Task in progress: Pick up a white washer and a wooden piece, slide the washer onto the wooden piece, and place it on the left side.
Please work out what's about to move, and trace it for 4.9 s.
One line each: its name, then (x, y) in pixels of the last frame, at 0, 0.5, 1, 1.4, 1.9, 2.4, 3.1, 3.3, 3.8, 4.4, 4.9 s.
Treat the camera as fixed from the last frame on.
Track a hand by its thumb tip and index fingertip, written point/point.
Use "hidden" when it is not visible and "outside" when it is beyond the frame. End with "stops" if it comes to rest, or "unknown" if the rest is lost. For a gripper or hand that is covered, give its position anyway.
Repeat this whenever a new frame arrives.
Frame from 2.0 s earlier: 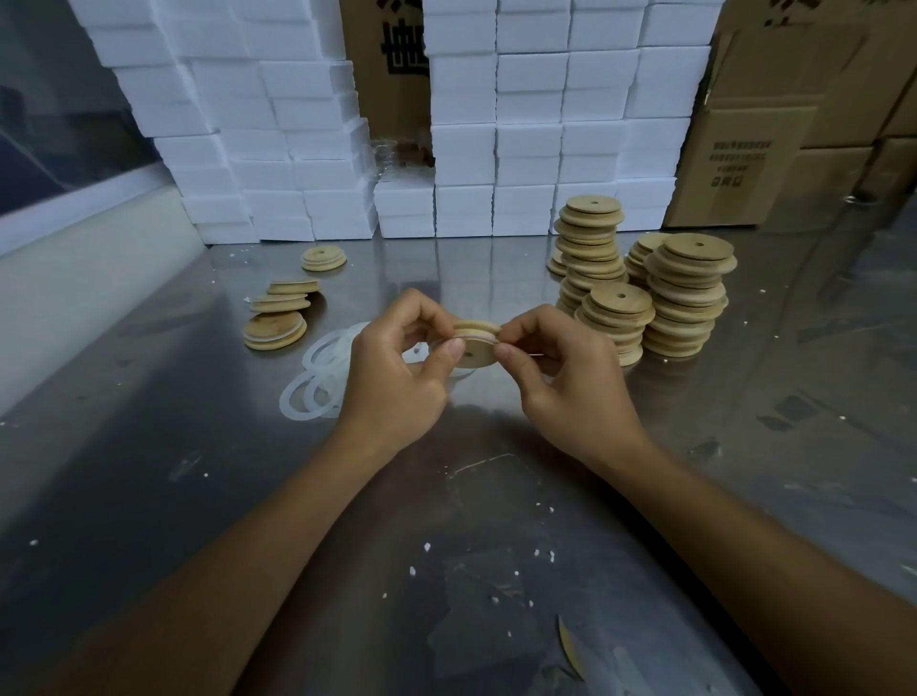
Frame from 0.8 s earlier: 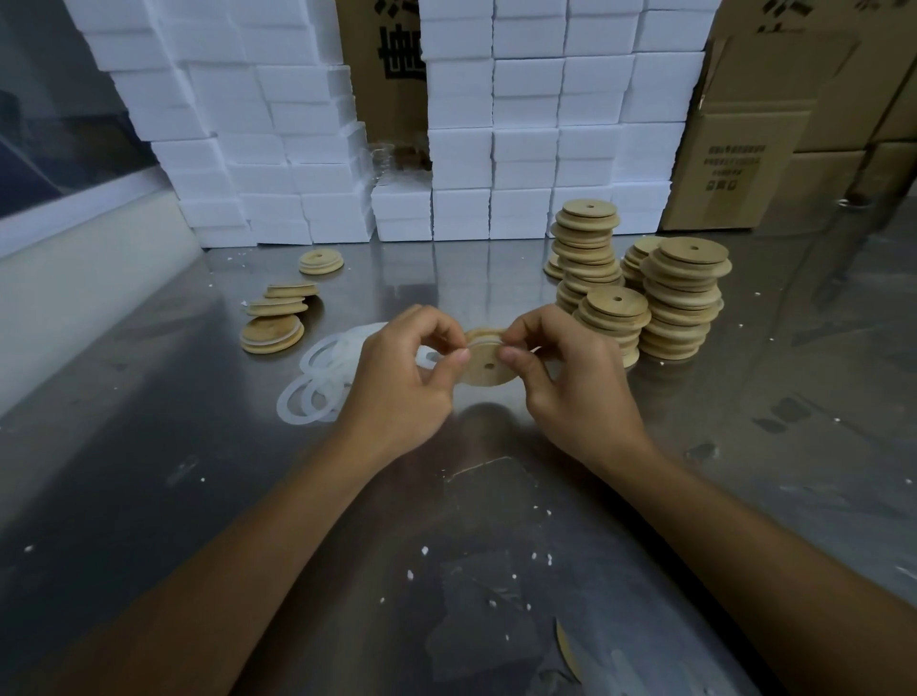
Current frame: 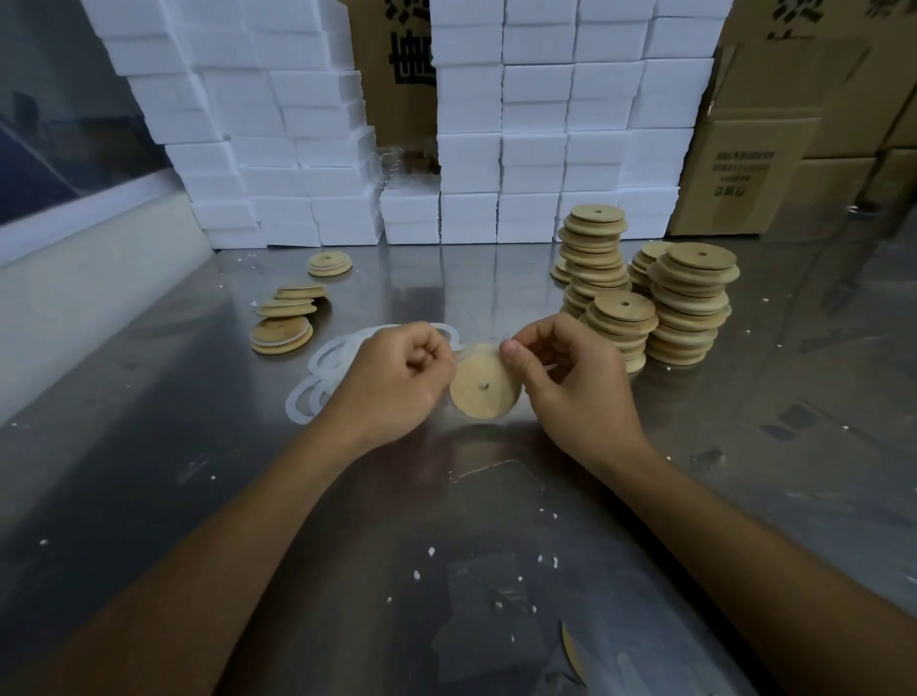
wooden disc with white washer: (484, 383) (284, 318) stops
round wooden disc: (623, 307) (623, 307) (623, 307) (623, 307) (619, 306) (582, 323) (494, 352) (489, 357) (486, 356) (492, 352) (487, 362)
white ring washer: hidden (431, 387) (431, 387) (431, 387) (431, 386) (448, 362) (484, 365) (483, 364) (485, 360) (489, 356) (486, 365)
left hand: (446, 360)/(448, 373) (265, 328)/(276, 327) (270, 331)/(274, 328) (299, 331)/(313, 324) (463, 386)/(453, 367) (431, 353)/(432, 365) (446, 337)/(464, 346) (445, 339)/(461, 349) (462, 342)/(457, 346) (465, 341)/(462, 339) (459, 346)/(459, 349)
right hand: (507, 345)/(513, 350) (516, 336)/(521, 345) (515, 338)/(520, 352) (517, 337)/(522, 349) (577, 350)/(596, 294) (562, 327)/(562, 313) (505, 371)/(495, 361) (507, 344)/(496, 363) (503, 343)/(498, 349) (515, 341)/(517, 337) (512, 347)/(514, 351)

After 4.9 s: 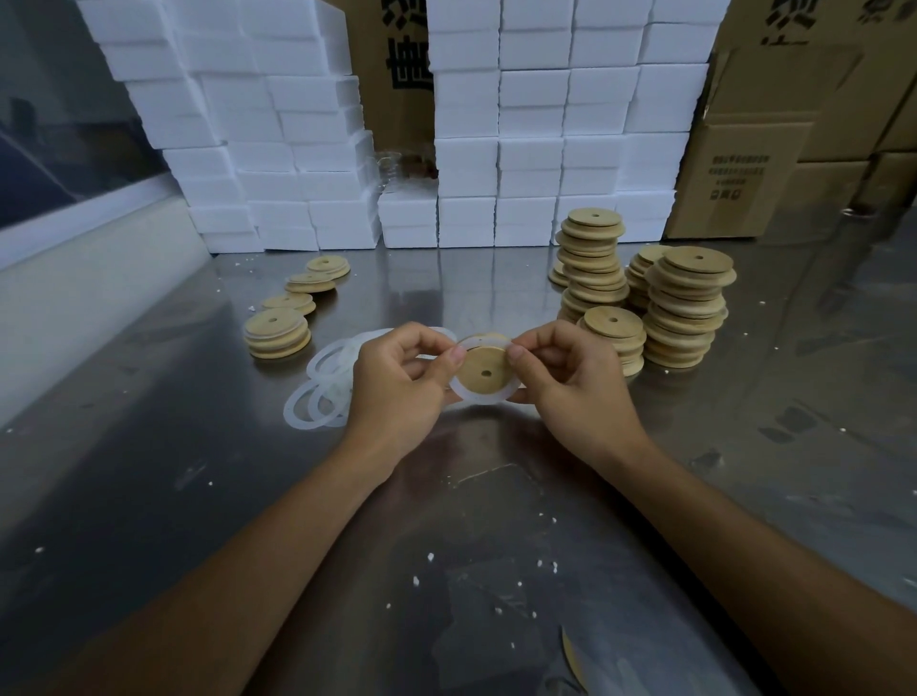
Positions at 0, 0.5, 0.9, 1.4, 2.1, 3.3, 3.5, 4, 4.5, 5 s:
left hand: (457, 350)/(457, 353) (450, 363)/(448, 362) (442, 368)/(437, 374) (441, 378)/(440, 378) (440, 384)/(441, 387) (475, 364)/(466, 357) (468, 364)/(458, 358) (469, 359)/(460, 356) (450, 362)/(439, 362) (446, 360)/(438, 356)
right hand: (511, 351)/(512, 355) (508, 363)/(510, 366) (505, 367)/(507, 370) (505, 373)/(507, 374) (505, 380)/(505, 376) (502, 357)/(505, 353) (504, 358)/(508, 352) (514, 344)/(524, 351) (510, 363)/(515, 368) (507, 357)/(516, 358)

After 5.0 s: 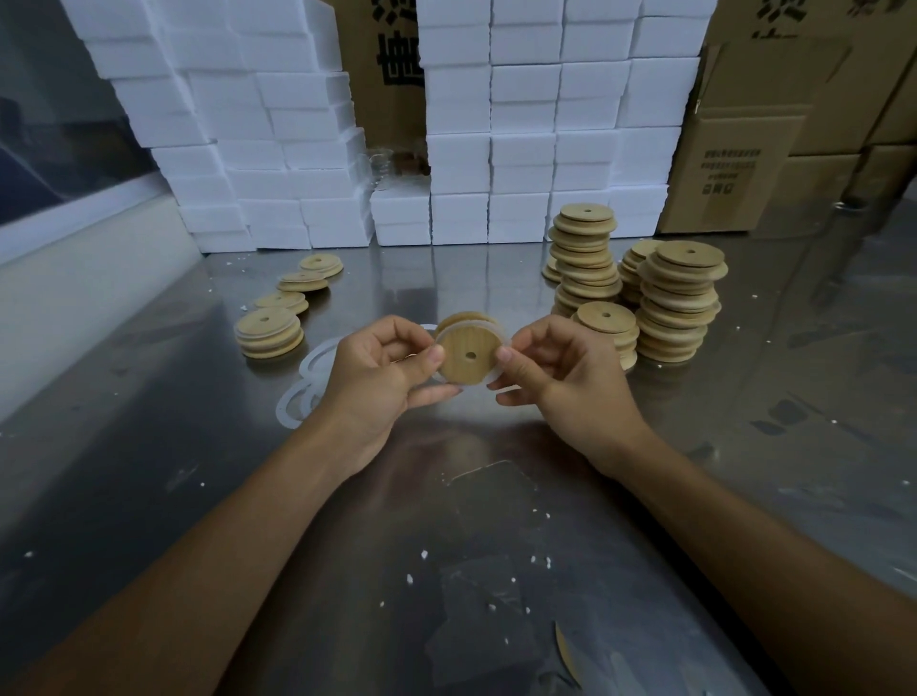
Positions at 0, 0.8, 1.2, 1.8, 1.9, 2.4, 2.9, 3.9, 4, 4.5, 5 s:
round wooden disc: (468, 349) (472, 358) (471, 354) (476, 358) (477, 358) (472, 364) (474, 364) (481, 356) (449, 340) (253, 298) (266, 307)
white ring washer: (468, 354) (472, 363) (471, 357) (476, 361) (476, 361) (472, 367) (474, 367) (482, 353) (449, 343) (253, 301) hidden
left hand: (439, 357)/(430, 353) (458, 345)/(455, 343) (444, 342)/(442, 343) (469, 347)/(473, 340) (468, 347)/(469, 341) (460, 352)/(456, 343) (460, 351)/(455, 347) (439, 346)/(439, 353) (405, 336)/(410, 345) (235, 314)/(249, 317) (232, 331)/(234, 322)
right hand: (500, 353)/(509, 355) (497, 359)/(496, 347) (498, 349)/(504, 351) (493, 347)/(495, 350) (495, 346)/(498, 349) (499, 351)/(501, 357) (503, 347)/(510, 355) (516, 324)/(518, 332) (533, 316)/(532, 328) (538, 319)/(536, 331) (556, 313)/(558, 320)

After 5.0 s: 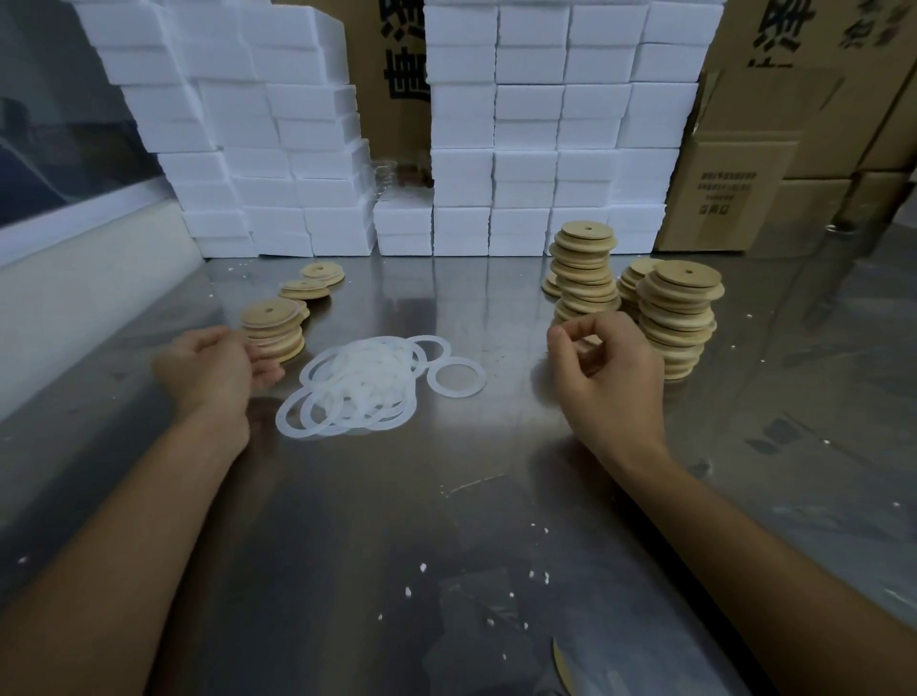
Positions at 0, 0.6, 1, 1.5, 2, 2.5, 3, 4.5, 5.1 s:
round wooden disc: (599, 342) (591, 348) (557, 342) (549, 365) (523, 366) (503, 396) (484, 385) (471, 381) (463, 383)
white ring washer: (457, 376) (457, 376) (456, 388) (457, 401) (484, 402) (500, 394) (482, 379) (469, 386) (461, 392)
left hand: (234, 338)/(236, 329) (452, 393)/(454, 385) (457, 386)/(463, 382) (469, 410)/(466, 413) (462, 356)/(472, 376) (500, 373)/(488, 363) (468, 374)/(464, 361) (442, 384)/(440, 363) (459, 377)/(453, 356)
right hand: (556, 328)/(558, 336) (575, 360)/(597, 334) (544, 341)/(546, 297) (536, 351)/(545, 324) (516, 336)/(504, 335) (497, 357)/(492, 371) (503, 358)/(501, 361) (500, 384)/(503, 380) (488, 378)/(495, 379)

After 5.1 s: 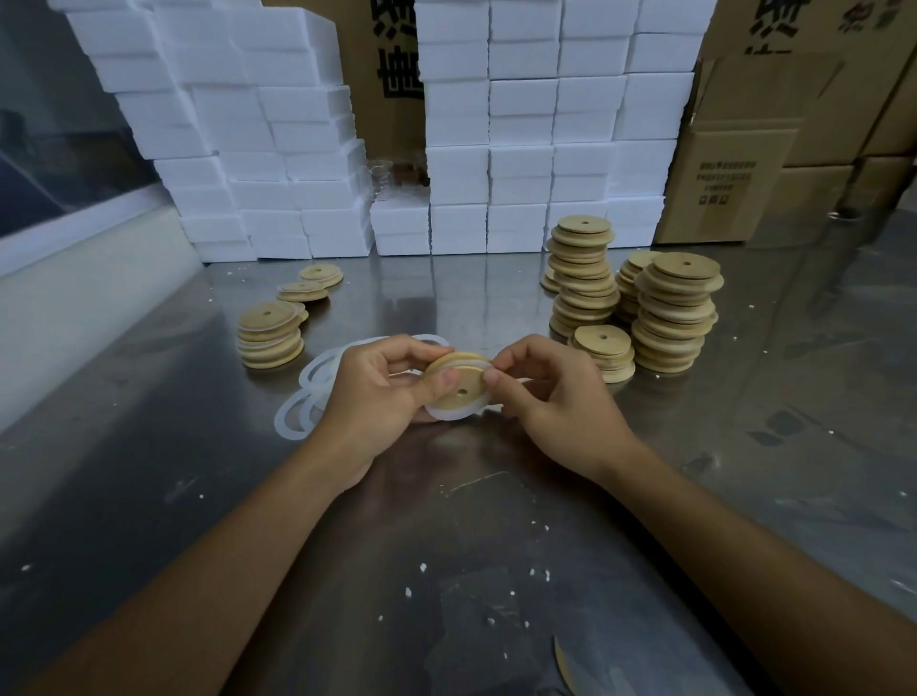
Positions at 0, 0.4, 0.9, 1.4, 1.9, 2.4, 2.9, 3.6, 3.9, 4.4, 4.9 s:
round wooden disc: (458, 382) (460, 382) (473, 381) (469, 380) (477, 384) (465, 383) (468, 385) (480, 386) stops
white ring washer: (458, 390) (462, 389) (472, 389) (469, 389) (477, 391) (466, 389) (469, 392) (480, 389) stops
left hand: (457, 375)/(451, 355) (454, 378)/(450, 363) (458, 368)/(468, 359) (451, 371)/(450, 368) (462, 377)/(462, 375) (457, 371)/(454, 368) (457, 374)/(455, 369) (467, 372)/(462, 367) (466, 377)/(460, 374) (452, 376)/(443, 372) (464, 377)/(457, 374)
right hand: (486, 376)/(493, 376) (493, 382)/(497, 382) (500, 370)/(490, 361) (493, 377)/(496, 374) (503, 382)/(505, 384) (483, 383)/(487, 379) (491, 388)/(494, 384) (497, 364)/(498, 366) (506, 366)/(505, 375) (498, 366)/(501, 375) (497, 367)/(498, 369)

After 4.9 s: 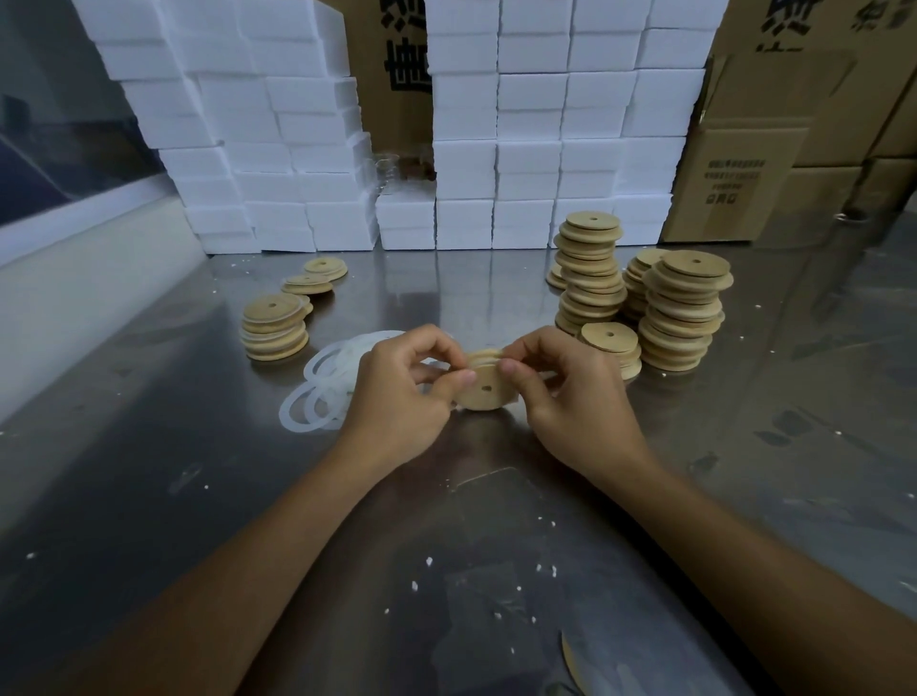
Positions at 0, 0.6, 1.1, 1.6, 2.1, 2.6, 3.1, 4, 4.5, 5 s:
round wooden disc: (486, 382) (484, 392) (486, 383) (484, 382) (478, 375) (474, 376) (271, 282) (258, 296) stops
white ring washer: (486, 383) (483, 395) (485, 385) (483, 383) (478, 377) (473, 377) (270, 284) hidden hidden hidden
round wooden disc: (609, 337) (609, 337) (609, 337) (609, 337) (609, 337) (609, 337) (609, 337) (598, 338) (587, 350) (564, 365)
left hand: (471, 372)/(464, 368) (463, 370)/(457, 369) (464, 372)/(468, 358) (472, 371)/(471, 372) (456, 364)/(450, 368) (439, 369)/(439, 375) (261, 301)/(269, 303) (393, 355)/(390, 357) (416, 376)/(414, 363) (402, 379)/(414, 367)
right hand: (504, 362)/(505, 364) (509, 359)/(513, 369) (506, 366)/(508, 368) (491, 368)/(501, 370) (498, 373)/(507, 372) (492, 378)/(507, 377) (494, 376)/(498, 385) (555, 360)/(575, 313) (565, 361)/(582, 341) (545, 378)/(553, 348)

